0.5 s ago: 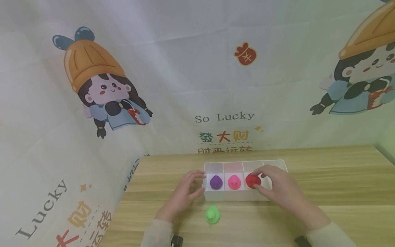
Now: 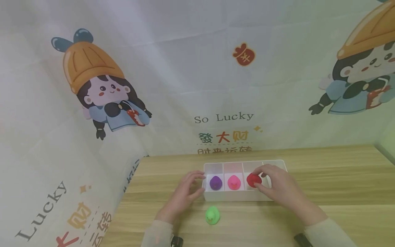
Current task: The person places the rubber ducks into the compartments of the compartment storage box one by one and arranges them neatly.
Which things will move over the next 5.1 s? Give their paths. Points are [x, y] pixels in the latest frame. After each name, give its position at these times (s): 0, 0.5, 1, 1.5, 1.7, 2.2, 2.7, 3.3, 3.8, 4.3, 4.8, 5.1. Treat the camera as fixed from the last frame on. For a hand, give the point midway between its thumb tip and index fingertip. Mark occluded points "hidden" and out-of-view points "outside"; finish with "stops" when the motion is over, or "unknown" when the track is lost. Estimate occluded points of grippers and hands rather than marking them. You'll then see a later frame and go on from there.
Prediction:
right hand: [245, 176] [245, 176] [244, 176] [243, 175] [243, 177] [243, 177] [244, 177] [242, 177] [241, 174] [238, 176] [231, 182] [227, 185]

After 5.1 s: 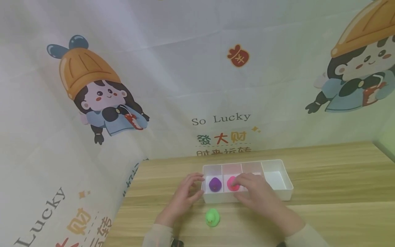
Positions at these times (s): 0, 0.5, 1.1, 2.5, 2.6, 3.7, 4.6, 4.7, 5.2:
green rubber duck: [212, 218] [212, 218] [212, 218] [212, 218] [212, 218] [215, 217] [221, 210] [222, 209] [225, 206]
right hand: [225, 186] [215, 196] [208, 204] [203, 211] [203, 211] [207, 209] [213, 204] [214, 203] [217, 201]

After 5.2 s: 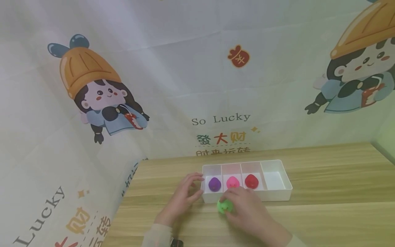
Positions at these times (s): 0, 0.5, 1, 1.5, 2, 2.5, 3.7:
green rubber duck: [225, 206] [229, 201] [234, 196] [242, 191] [251, 183] [262, 180] [273, 179]
right hand: [216, 201] [221, 196] [226, 191] [234, 187] [243, 181] [253, 177] [261, 174]

